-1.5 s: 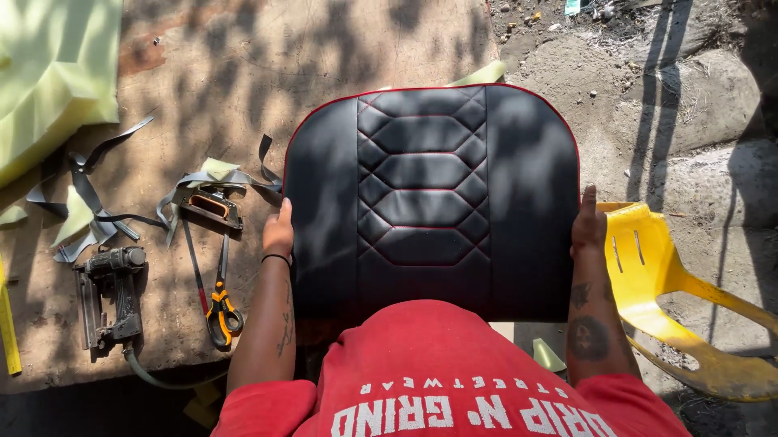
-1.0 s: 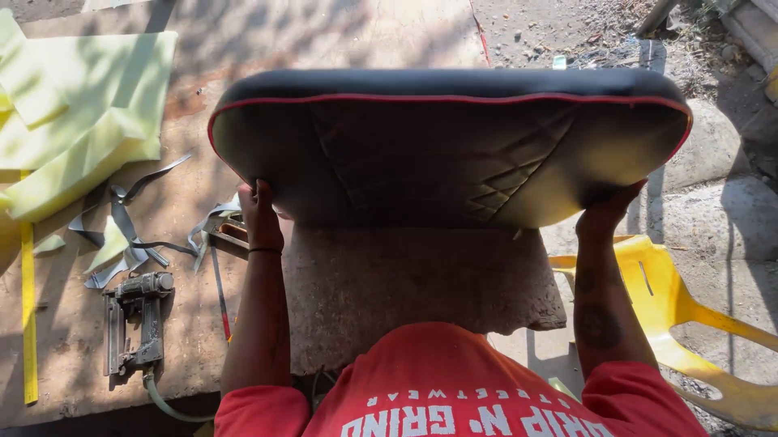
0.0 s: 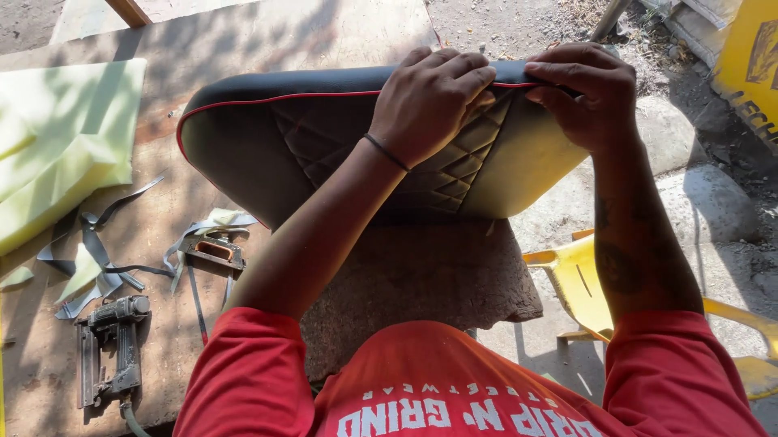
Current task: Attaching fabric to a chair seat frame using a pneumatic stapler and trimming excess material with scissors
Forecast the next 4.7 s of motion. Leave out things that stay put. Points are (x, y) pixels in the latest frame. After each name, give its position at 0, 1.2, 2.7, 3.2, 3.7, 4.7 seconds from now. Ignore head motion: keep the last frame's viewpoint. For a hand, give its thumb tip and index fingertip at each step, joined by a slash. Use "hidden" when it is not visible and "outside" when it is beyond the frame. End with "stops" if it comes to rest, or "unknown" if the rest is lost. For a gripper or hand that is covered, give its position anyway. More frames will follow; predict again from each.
black quilted seat cushion with red piping: (395, 148) (411, 140) (416, 146) (418, 153) (399, 151) (386, 142)
left hand: (493, 101)/(491, 75) (508, 84)/(507, 75) (465, 62)/(466, 70) (452, 81)/(453, 82) (351, 81)/(342, 74) (181, 163)/(229, 142)
right hand: (525, 87)/(532, 69) (516, 71)/(521, 81) (508, 68)/(515, 70) (529, 71)/(537, 78) (521, 67)/(524, 66) (619, 92)/(580, 77)

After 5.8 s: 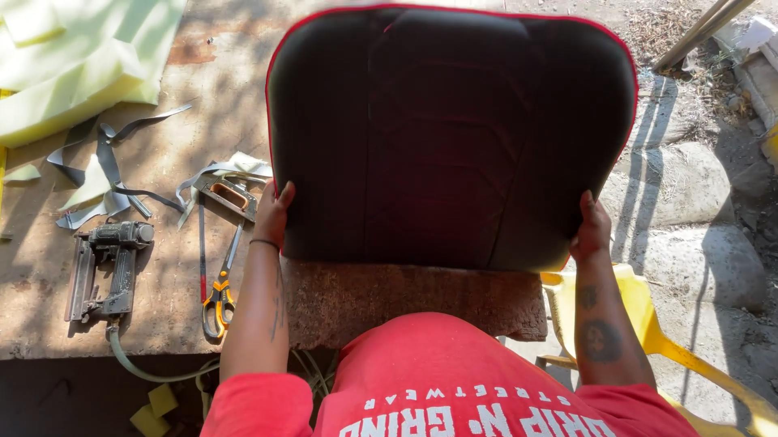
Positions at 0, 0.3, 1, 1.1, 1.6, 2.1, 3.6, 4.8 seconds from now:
black quilted seat cushion with red piping: (444, 143) (434, 191) (426, 235) (426, 236) (429, 235) (412, 214) (418, 218) (432, 234)
orange and black handled scissors: (222, 285) (222, 285) (222, 285) (222, 285) (224, 273) (415, 188) (428, 143) (551, 188)
left hand: (299, 177)/(294, 171) (292, 229)/(283, 221) (299, 255)/(287, 256) (287, 263)/(276, 264) (239, 293)/(231, 302) (424, 248)/(415, 220) (370, 133)/(370, 135) (419, 227)/(417, 220)
right hand: (585, 183)/(576, 185) (585, 221)/(570, 224) (553, 252)/(555, 261) (552, 262)/(559, 265) (547, 275)/(560, 265) (407, 248)/(418, 217) (459, 192)/(451, 161) (545, 221)/(553, 196)

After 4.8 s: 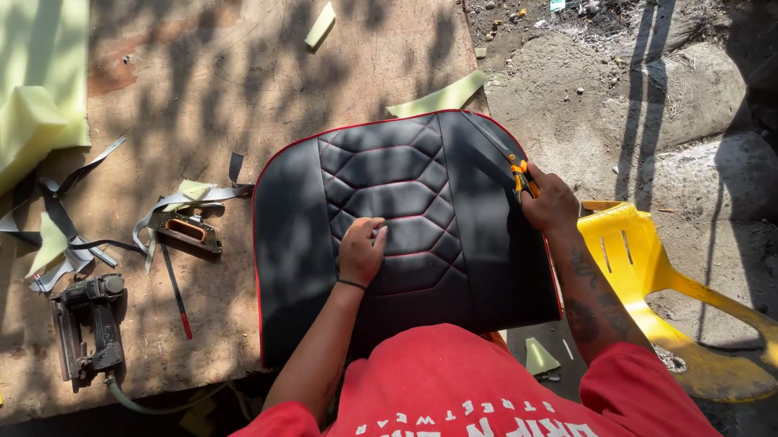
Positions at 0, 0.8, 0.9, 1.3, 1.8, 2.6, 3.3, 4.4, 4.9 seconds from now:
black quilted seat cushion with red piping: (401, 231) (414, 226) (415, 227) (401, 228) (401, 228) (401, 228) (401, 228) (398, 212) (384, 226)
orange and black handled scissors: (515, 165) (533, 141) (535, 131) (518, 124) (520, 119) (535, 105) (357, 243) hidden hidden
left hand: (386, 226)/(383, 219) (450, 110)/(446, 114) (449, 108)/(444, 114) (424, 103)/(424, 114) (395, 187)/(392, 189) (398, 183)/(396, 183) (363, 243)/(359, 232) (174, 279)/(211, 271) (201, 406)/(202, 383)
right hand: (523, 192)/(528, 163) (550, 172)/(544, 149) (550, 162)/(543, 139) (537, 150)/(527, 129) (543, 143)/(532, 120) (539, 136)/(542, 112) (459, 249)/(448, 238) (587, 148)/(575, 166) (596, 122)/(537, 62)

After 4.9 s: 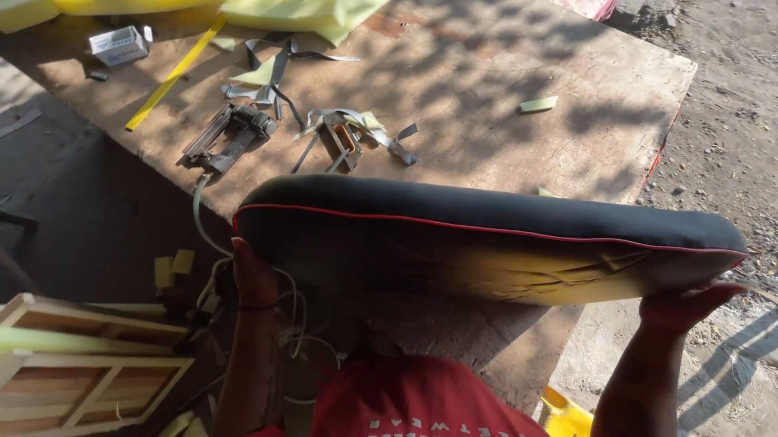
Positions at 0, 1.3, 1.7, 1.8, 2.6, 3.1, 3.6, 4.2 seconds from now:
black quilted seat cushion with red piping: (480, 249) hidden outside outside outside outside outside outside
left hand: (245, 246)/(256, 233) outside outside outside outside outside outside outside

